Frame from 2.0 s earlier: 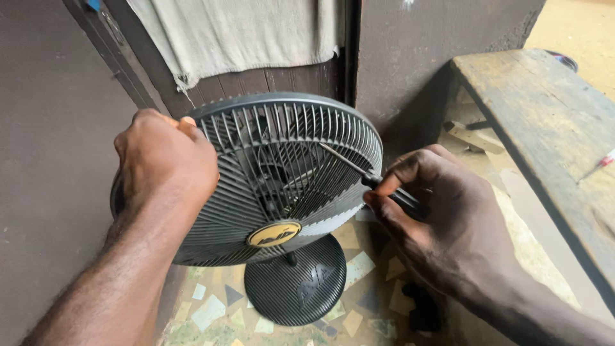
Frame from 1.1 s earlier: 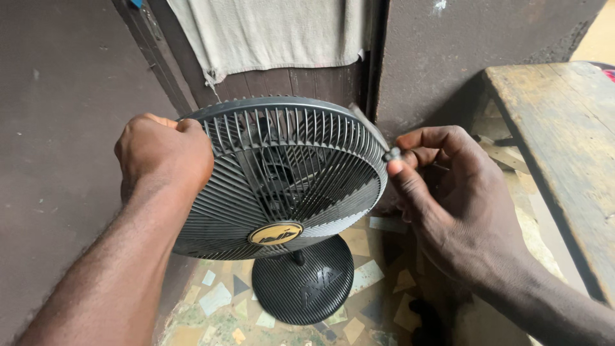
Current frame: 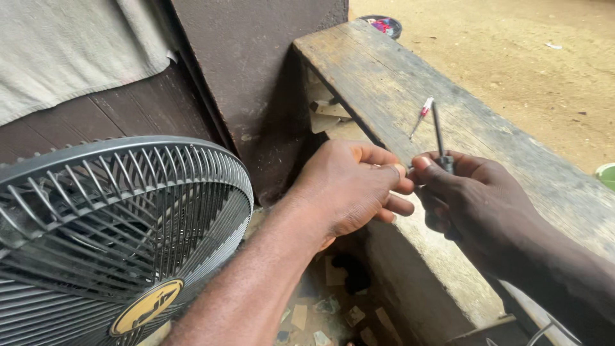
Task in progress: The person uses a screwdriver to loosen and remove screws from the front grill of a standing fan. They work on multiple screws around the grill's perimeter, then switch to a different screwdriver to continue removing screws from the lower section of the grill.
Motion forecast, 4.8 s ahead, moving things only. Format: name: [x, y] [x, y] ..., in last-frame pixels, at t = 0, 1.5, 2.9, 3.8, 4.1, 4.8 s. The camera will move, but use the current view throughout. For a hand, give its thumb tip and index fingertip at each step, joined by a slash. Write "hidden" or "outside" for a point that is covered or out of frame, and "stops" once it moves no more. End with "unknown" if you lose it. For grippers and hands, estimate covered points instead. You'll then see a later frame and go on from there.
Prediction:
black-handled screwdriver: [445, 162] [474, 141] [251, 194] [230, 181] [233, 190] [228, 192]
black standing fan: [120, 245] [120, 245] [120, 245] [168, 258] [172, 260] [165, 255]
left hand: [396, 171]/[399, 171] [370, 164]/[360, 184] [136, 114]/[131, 118] [166, 151]/[156, 140] [166, 155]/[161, 146] [157, 152]/[168, 143]
right hand: [421, 161]/[412, 180] [464, 153]/[460, 156] [257, 199]/[258, 196] [218, 184]/[228, 200] [220, 196]/[234, 205] [213, 191]/[227, 206]

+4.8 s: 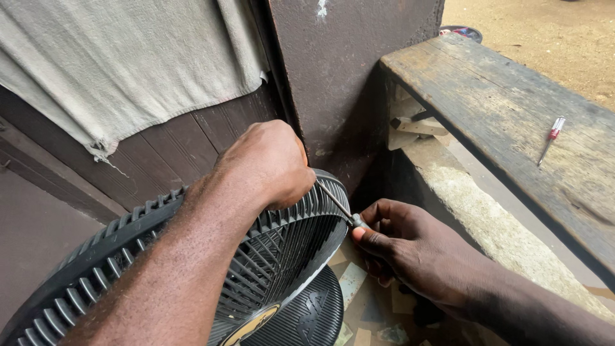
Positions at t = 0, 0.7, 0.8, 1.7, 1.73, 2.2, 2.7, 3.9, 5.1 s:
black-handled screwdriver: [357, 222] [355, 221] [354, 220] [351, 209] [350, 208] [340, 204] [346, 206] [349, 200] [341, 191]
left hand: [295, 180]/[298, 170] [289, 180]/[297, 169] [290, 180]/[295, 169] [292, 177]/[292, 174] [293, 178]/[291, 173] [298, 181]/[285, 175] [294, 184]/[293, 168] [295, 168]/[291, 160] [290, 169]/[288, 164]
right hand: [347, 222]/[353, 236] [347, 221]/[350, 238] [345, 222]/[352, 236] [334, 212]/[342, 206] [334, 210]/[341, 203] [340, 211]/[329, 205] [341, 218]/[334, 196] [353, 185]/[342, 208] [345, 201]/[353, 209]

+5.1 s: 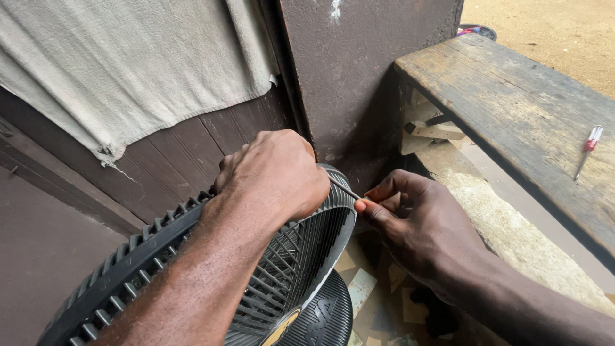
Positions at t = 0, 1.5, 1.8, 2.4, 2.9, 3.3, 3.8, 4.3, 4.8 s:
black-handled screwdriver: [360, 200] [370, 223] [365, 229] [354, 201] [373, 221] [371, 211] [374, 220] [370, 209] [360, 208]
left hand: [309, 178]/[306, 171] [307, 184]/[313, 169] [306, 190]/[313, 177] [314, 190]/[309, 178] [307, 186]/[309, 171] [308, 185]/[309, 175] [305, 188]/[310, 177] stops
right hand: [365, 211]/[373, 219] [359, 205]/[357, 224] [359, 210]/[351, 232] [363, 209]/[367, 216] [374, 209]/[368, 226] [357, 217]/[362, 211] [375, 202]/[364, 218] [361, 219]/[368, 203] [360, 207]/[367, 217]

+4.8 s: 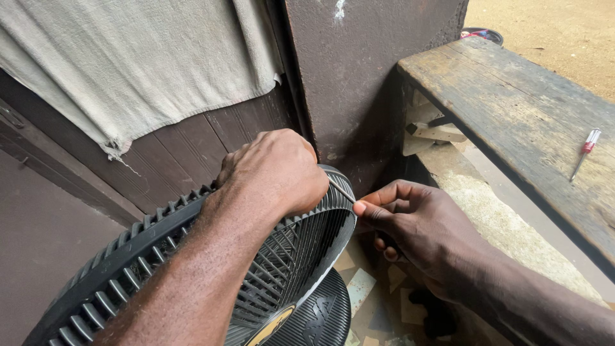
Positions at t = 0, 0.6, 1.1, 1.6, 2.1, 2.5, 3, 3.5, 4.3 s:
black-handled screwdriver: [357, 204] [367, 211] [375, 209] [370, 208] [368, 211] [367, 205] [371, 217] [367, 218] [367, 211]
left hand: [307, 186]/[305, 173] [300, 178]/[309, 165] [299, 180]/[308, 165] [301, 180]/[310, 164] [304, 181]/[307, 163] [303, 179]/[308, 162] [303, 184]/[307, 165] [305, 187]/[324, 166] [320, 182]/[324, 180]
right hand: [358, 203]/[364, 213] [372, 209]/[363, 206] [374, 187]/[367, 216] [373, 192]/[356, 215] [371, 197]/[362, 208] [369, 206]/[367, 209] [366, 196]/[356, 216] [358, 206]/[356, 216] [359, 210]/[362, 221]

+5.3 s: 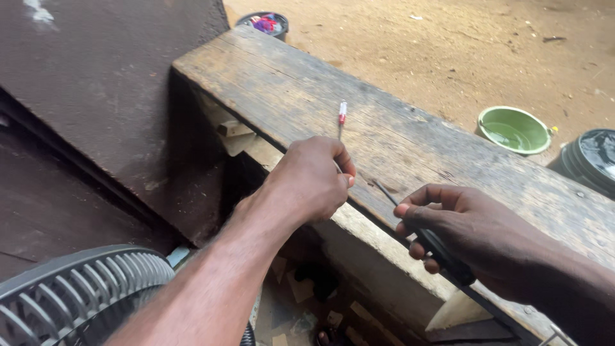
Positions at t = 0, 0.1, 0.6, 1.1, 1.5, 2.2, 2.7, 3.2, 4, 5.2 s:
black-handled screwdriver: [423, 234] [440, 230] [448, 227] [321, 223] outside outside outside outside outside outside
black standing fan: [77, 303] [77, 303] [77, 303] [77, 303] [77, 303] [77, 303] [77, 303] [77, 303] outside outside
left hand: [353, 180]/[347, 183] [364, 180]/[363, 179] [368, 176]/[382, 175] [259, 191]/[263, 192] outside outside outside outside outside outside
right hand: [398, 210]/[401, 222] [417, 205]/[424, 223] [434, 205]/[432, 214] [312, 229]/[306, 212] outside outside outside outside outside outside

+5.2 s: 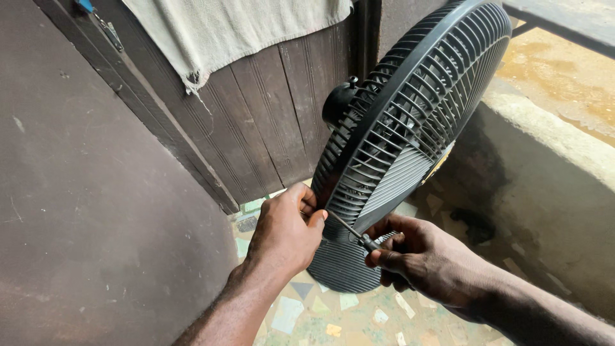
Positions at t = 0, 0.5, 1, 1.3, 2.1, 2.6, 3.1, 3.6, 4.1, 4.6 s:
black-handled screwdriver: [370, 245] [370, 243] [369, 242] [371, 238] [354, 225] [353, 236] [352, 226] [353, 227] [349, 228] [360, 222]
left hand: [322, 214]/[314, 211] [319, 217]/[313, 213] [320, 214]/[311, 210] [319, 215]/[312, 212] [317, 210]/[306, 209] [310, 208]/[300, 206] [313, 204]/[298, 203] [310, 205]/[301, 203] stops
right hand: [363, 254]/[363, 248] [366, 250]/[366, 251] [369, 248]/[369, 245] [380, 238]/[372, 241] [363, 243]/[354, 227] [354, 231]/[335, 220] [362, 225]/[339, 215] [357, 225]/[349, 221] [348, 218]/[351, 239] [362, 208]/[359, 222]

